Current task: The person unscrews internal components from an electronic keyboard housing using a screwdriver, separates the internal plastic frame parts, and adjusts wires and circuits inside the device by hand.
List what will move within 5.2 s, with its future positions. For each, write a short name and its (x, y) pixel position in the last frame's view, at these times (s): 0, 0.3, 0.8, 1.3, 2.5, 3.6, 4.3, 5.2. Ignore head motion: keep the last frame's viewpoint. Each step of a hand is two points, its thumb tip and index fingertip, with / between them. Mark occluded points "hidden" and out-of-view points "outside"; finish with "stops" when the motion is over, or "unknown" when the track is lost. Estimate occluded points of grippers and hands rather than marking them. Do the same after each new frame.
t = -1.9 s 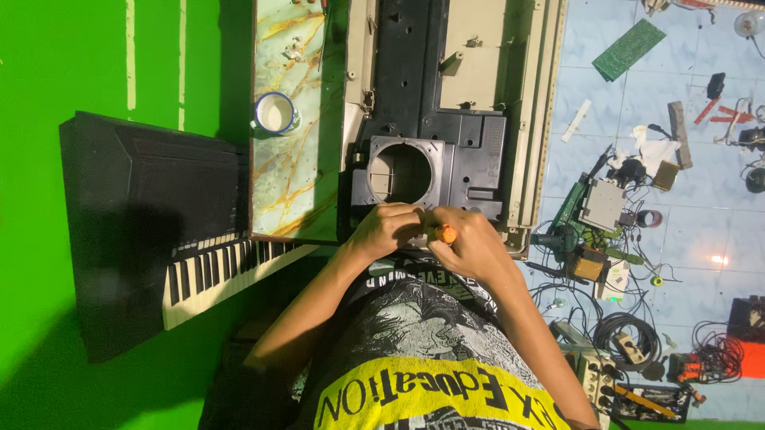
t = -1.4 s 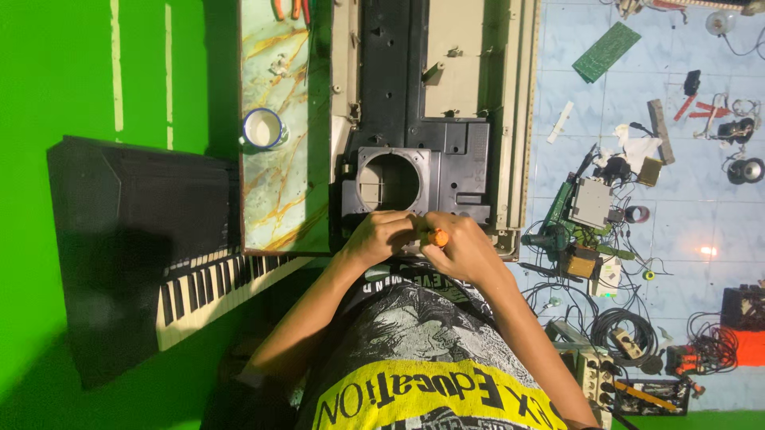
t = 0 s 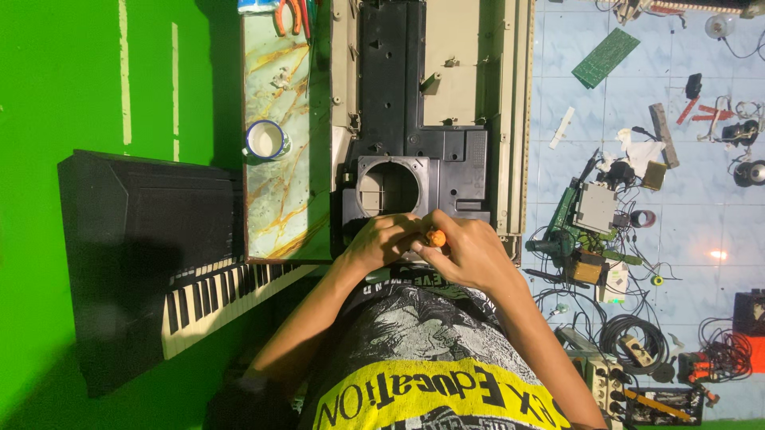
right hand: (418, 246)/(437, 232) (429, 247)/(440, 236) (429, 246)/(438, 233) (428, 248)/(439, 235) (420, 258)/(438, 236) (418, 240)/(440, 234) (417, 227)/(443, 225) (410, 226)/(433, 220)

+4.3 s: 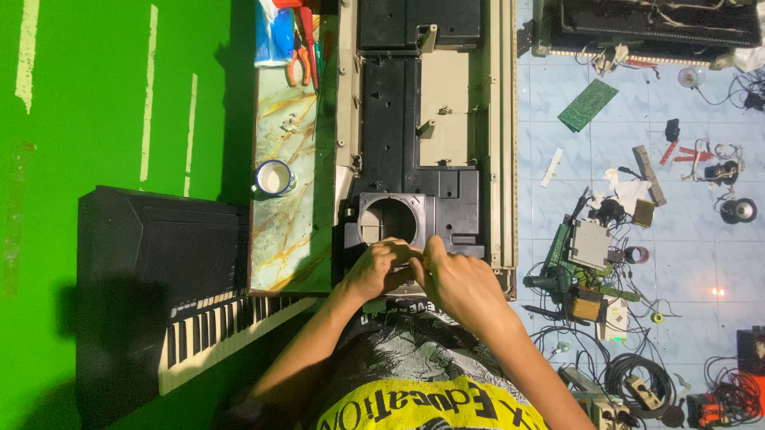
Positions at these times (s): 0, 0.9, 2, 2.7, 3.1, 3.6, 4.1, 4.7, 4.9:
left hand: (417, 266)/(423, 258) (408, 265)/(413, 252) (415, 273)/(420, 263) (418, 275)/(420, 265) (412, 266)/(407, 274) (417, 270)/(414, 267) (415, 274)/(419, 265) (415, 267)/(409, 269) (413, 265)/(400, 268)

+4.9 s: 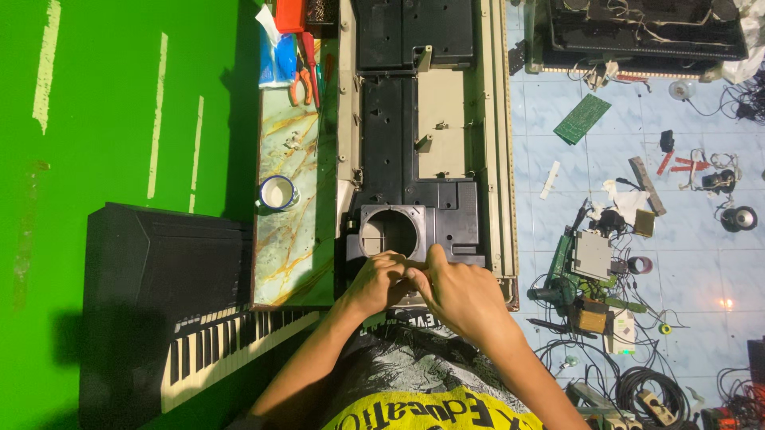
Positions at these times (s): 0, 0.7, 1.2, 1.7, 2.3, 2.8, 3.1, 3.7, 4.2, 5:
left hand: (414, 278)/(402, 282) (416, 285)/(421, 276) (417, 272)/(422, 275) (421, 281)/(424, 272) (420, 285)/(429, 279) (419, 273)/(420, 276) (414, 272)/(419, 275) (418, 282)/(423, 277) (422, 274)/(423, 273) (421, 287)/(422, 281)
right hand: (415, 273)/(440, 270) (417, 281)/(434, 271) (416, 266)/(440, 267) (420, 274)/(438, 273) (426, 286)/(435, 278) (416, 268)/(440, 268) (415, 276)/(433, 273) stops

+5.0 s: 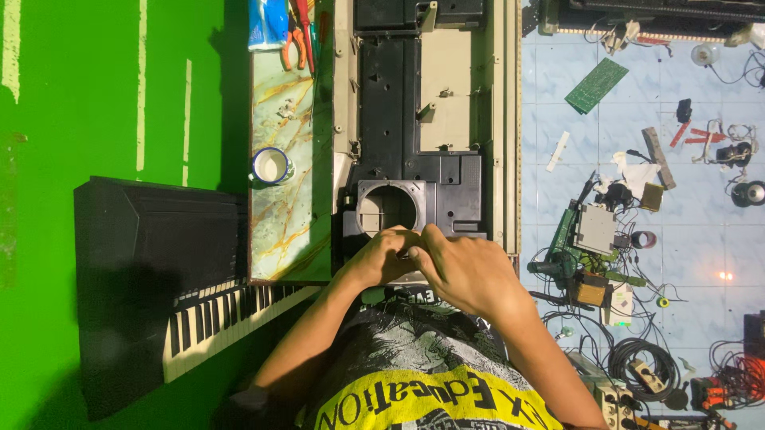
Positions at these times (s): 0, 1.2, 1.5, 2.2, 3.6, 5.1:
left hand: (421, 262)/(423, 256) (392, 236)/(410, 252) (414, 270)/(408, 262) (416, 257)/(411, 254) (408, 264)/(412, 251) (412, 259)/(409, 250)
right hand: (421, 254)/(436, 244) (408, 253)/(425, 233) (414, 252)/(427, 244) (410, 250)/(425, 237) (417, 262)/(427, 246) (408, 256)/(427, 245)

